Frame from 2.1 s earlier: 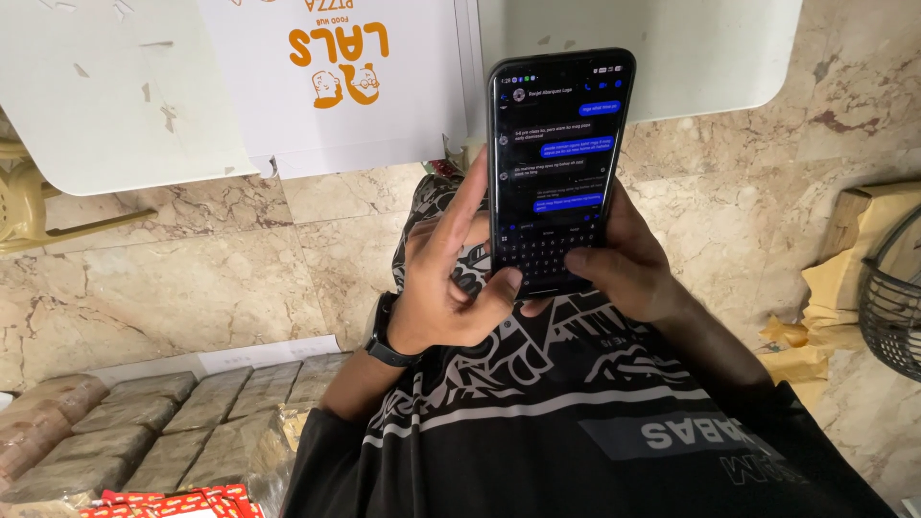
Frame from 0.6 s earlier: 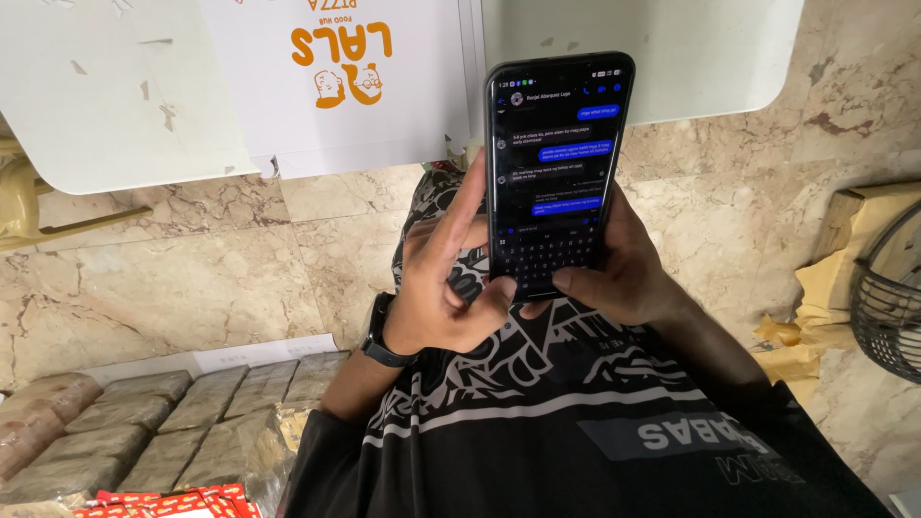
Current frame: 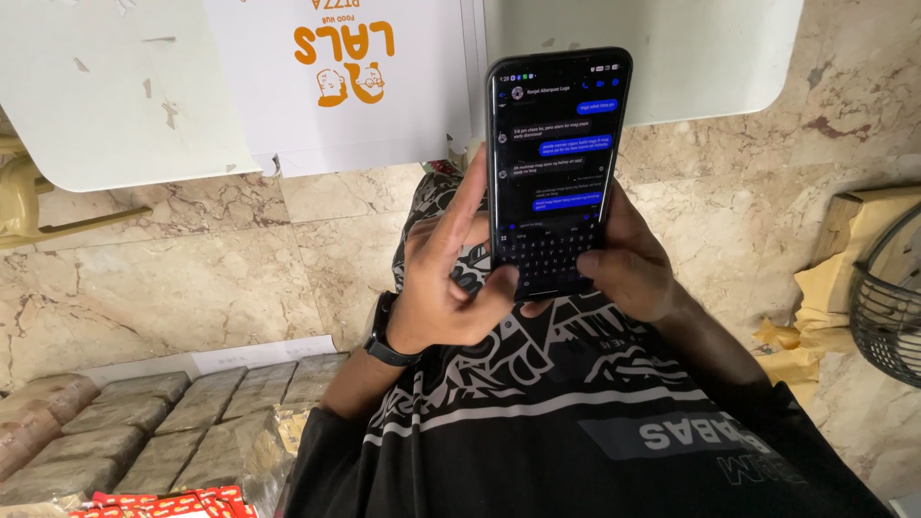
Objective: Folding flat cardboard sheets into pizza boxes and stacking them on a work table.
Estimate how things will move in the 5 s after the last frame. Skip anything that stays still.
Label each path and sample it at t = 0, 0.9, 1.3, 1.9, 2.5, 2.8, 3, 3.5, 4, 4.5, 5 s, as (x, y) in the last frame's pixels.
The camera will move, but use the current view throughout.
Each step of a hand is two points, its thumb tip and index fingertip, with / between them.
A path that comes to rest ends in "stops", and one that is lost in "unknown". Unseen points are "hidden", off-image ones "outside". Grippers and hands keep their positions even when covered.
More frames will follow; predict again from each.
black smartphone: (554, 173) (564, 179) (576, 182) (567, 185) (556, 172) (555, 167) (557, 164) (555, 163) (564, 158) stops
left hand: (505, 266)/(475, 155) (510, 277)/(485, 162) (526, 278)/(499, 168) (519, 273)/(488, 170) (506, 263)/(473, 155) (499, 262)/(471, 149) (508, 259)/(473, 143) (519, 237)/(469, 142) (521, 255)/(485, 145) (506, 259)/(478, 141) (513, 250)/(480, 139)
right hand: (576, 257)/(558, 171) (551, 289)/(562, 188) (571, 269)/(568, 191) (542, 287)/(563, 198) (536, 288)/(559, 176) (537, 283)/(557, 172) (535, 275)/(556, 175) (552, 274)/(557, 176) (569, 238)/(560, 169) (538, 269)/(554, 168) (552, 255)/(554, 167)

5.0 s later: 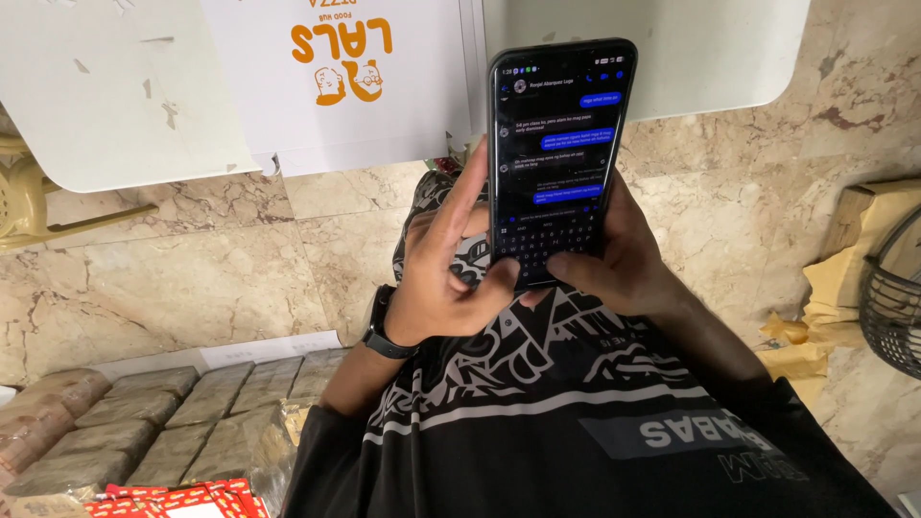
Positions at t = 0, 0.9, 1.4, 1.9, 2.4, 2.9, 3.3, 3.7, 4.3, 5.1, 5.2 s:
black smartphone: (555, 163) (556, 167) (545, 162) (530, 158) (515, 129) (584, 52) (599, 30) (596, 28) (607, 38) stops
bundle of white LALS pizza box sheets: (343, 35) (343, 35) (343, 35) (343, 35) (343, 35) (343, 35) (343, 33) (297, 12) (147, 75) outside outside
left hand: (510, 257)/(475, 149) (512, 256)/(475, 147) (502, 229)/(467, 147) (478, 222)/(456, 144) (459, 178)/(476, 149) (481, 148)/(469, 167) (408, 166)/(404, 161) (336, 127)/(363, 147) outside (178, 165)/(179, 148) (232, 167)/(225, 144)
right hand: (549, 262)/(552, 172) (525, 279)/(547, 171) (546, 263)/(554, 150) (534, 263)/(531, 173) (515, 218)/(535, 117) (581, 117)/(610, 35) (615, 80)/(625, 2) (612, 74)/outside (283, 80)/(272, 41) (273, 66)/(287, 55) (394, 101)/(409, 87)

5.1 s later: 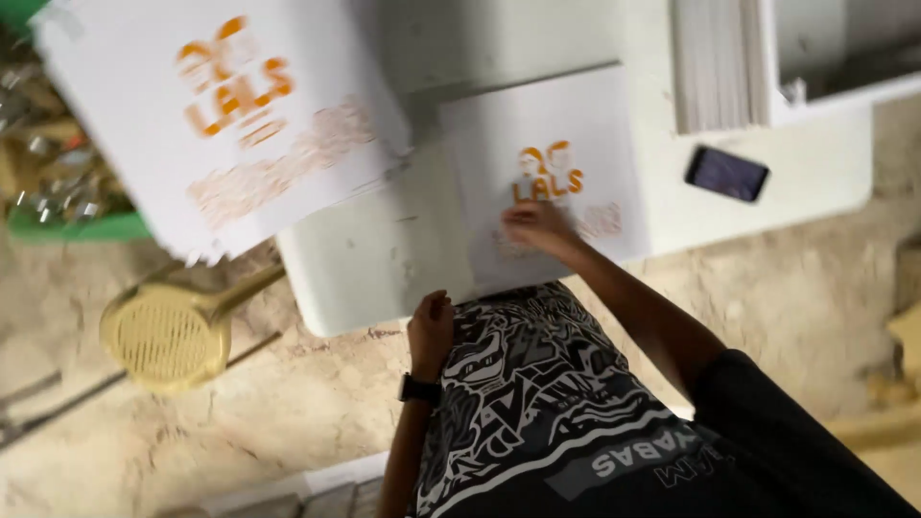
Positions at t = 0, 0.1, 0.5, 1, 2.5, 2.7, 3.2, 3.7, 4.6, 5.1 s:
bundle of white LALS pizza box sheets: (544, 180) (544, 180) (671, 156) (690, 150) (725, 163) (714, 167) (720, 162) (679, 177) (746, 157) (741, 180)
left hand: (450, 305)/(441, 292) (475, 301)/(458, 284) (501, 284)/(478, 269) (482, 286)/(459, 279) (478, 275)/(470, 270) (477, 285)/(474, 283) (545, 282)/(548, 298) (560, 288)/(572, 306) (632, 261)/(617, 198) (614, 263)/(606, 195)
right hand: (504, 226)/(507, 217) (579, 237)/(586, 225) (632, 261)/(650, 243) (656, 255)/(658, 240) (668, 227)/(664, 221) (667, 223)/(654, 226) (645, 253)/(647, 238) (567, 278)/(545, 213) (619, 279)/(619, 290) (615, 293)/(624, 302)

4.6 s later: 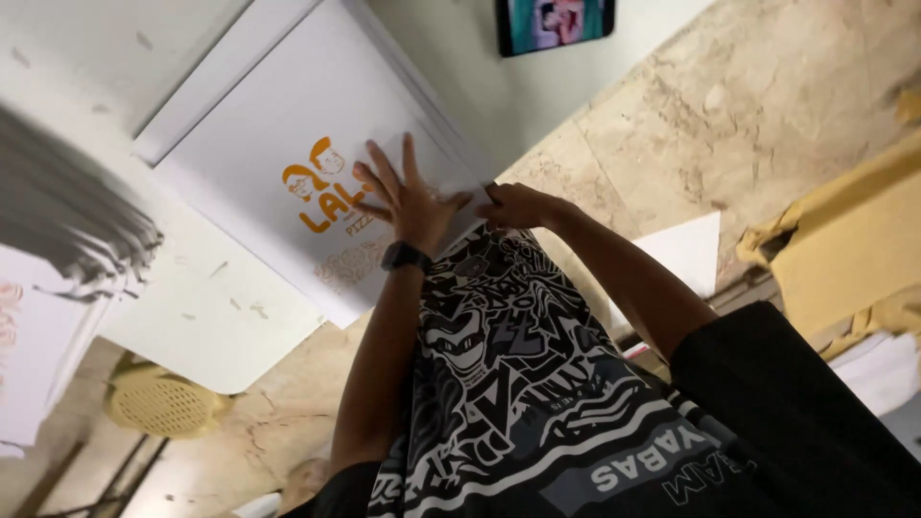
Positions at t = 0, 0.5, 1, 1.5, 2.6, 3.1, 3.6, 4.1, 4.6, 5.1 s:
left hand: (467, 197)/(406, 135) (458, 198)/(400, 131) (466, 219)/(419, 135) (474, 198)/(410, 129) (467, 196)/(403, 125) (470, 193)/(399, 128) (469, 204)/(402, 127) (345, 304)/(310, 305) (323, 290)/(320, 304) (320, 305)/(321, 323)
right hand: (471, 215)/(487, 215) (474, 230)/(491, 233) (482, 196)/(478, 221) (471, 219)/(487, 242) (468, 223)/(495, 239) (464, 225)/(490, 242) (465, 238)/(490, 249) (466, 217)/(470, 211) (324, 314)/(352, 307) (329, 312)/(346, 307)

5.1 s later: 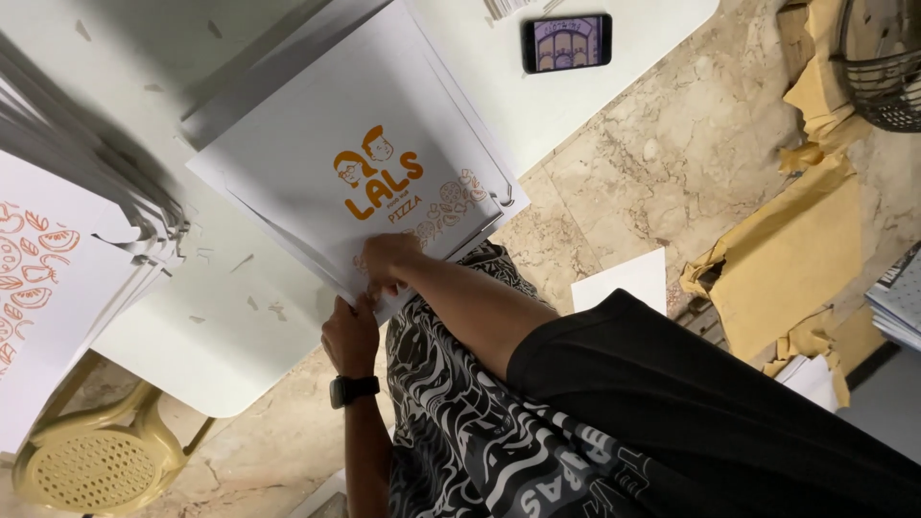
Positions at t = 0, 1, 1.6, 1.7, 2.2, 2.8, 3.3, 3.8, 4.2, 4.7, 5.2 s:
bundle of white LALS pizza box sheets: (374, 173) (371, 179) (375, 177) (374, 177) (375, 178) (381, 179) (379, 164) (381, 167) (389, 155) (445, 228) (428, 147)
left hand: (359, 295)/(358, 314) (362, 289)/(355, 308) (395, 293)/(398, 295) (394, 294)/(401, 297) (392, 296)/(391, 300) (392, 300)/(406, 305) (409, 295)/(417, 311) (381, 294)/(375, 296) (364, 290)/(339, 313) (419, 291)/(403, 308) (422, 28)/outside
right hand: (371, 298)/(390, 291) (360, 286)/(374, 288) (381, 290)/(398, 285) (379, 292)/(394, 286) (384, 290)/(395, 286) (361, 295)/(384, 291) (366, 295)/(387, 285) (370, 254)/(389, 262) (452, 165)/(465, 177) (503, 131)/(551, 32) (526, 180)/(523, 192)

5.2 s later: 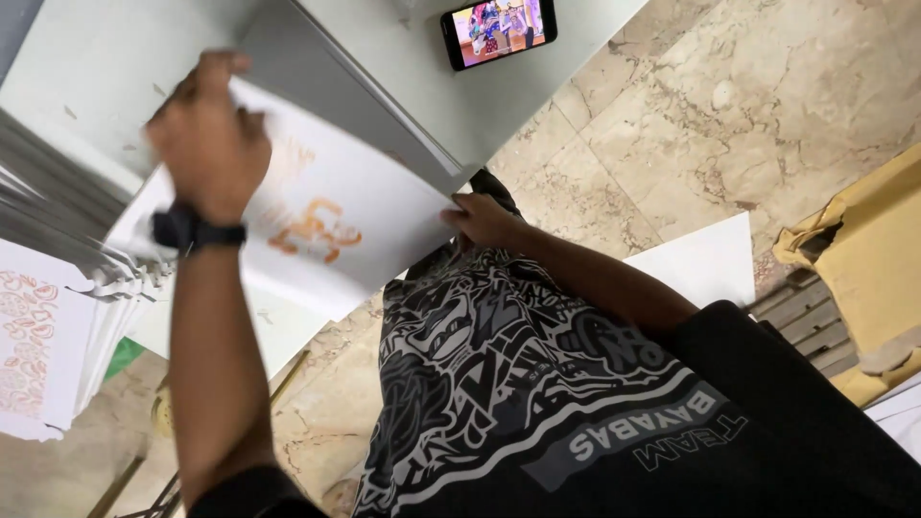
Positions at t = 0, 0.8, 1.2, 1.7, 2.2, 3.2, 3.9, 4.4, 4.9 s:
bundle of white LALS pizza box sheets: (295, 216) (316, 197) (313, 198) (313, 185) (324, 192) stops
left hand: (244, 124)/(235, 60) (438, 198)/(371, 143) (440, 197)/(366, 150) (340, 266)/(311, 252) (307, 299)/(308, 305) (325, 291)/(323, 303) (362, 291)/(370, 290) (370, 293)/(383, 296) (365, 296)/(372, 304)
right hand: (442, 214)/(446, 223) (443, 219)/(461, 225) (431, 247)/(452, 251) (440, 223)/(455, 213) (367, 251)/(371, 246) (325, 290)/(333, 294) (340, 294)/(350, 293) (340, 296)/(349, 294) (329, 304)/(339, 301)

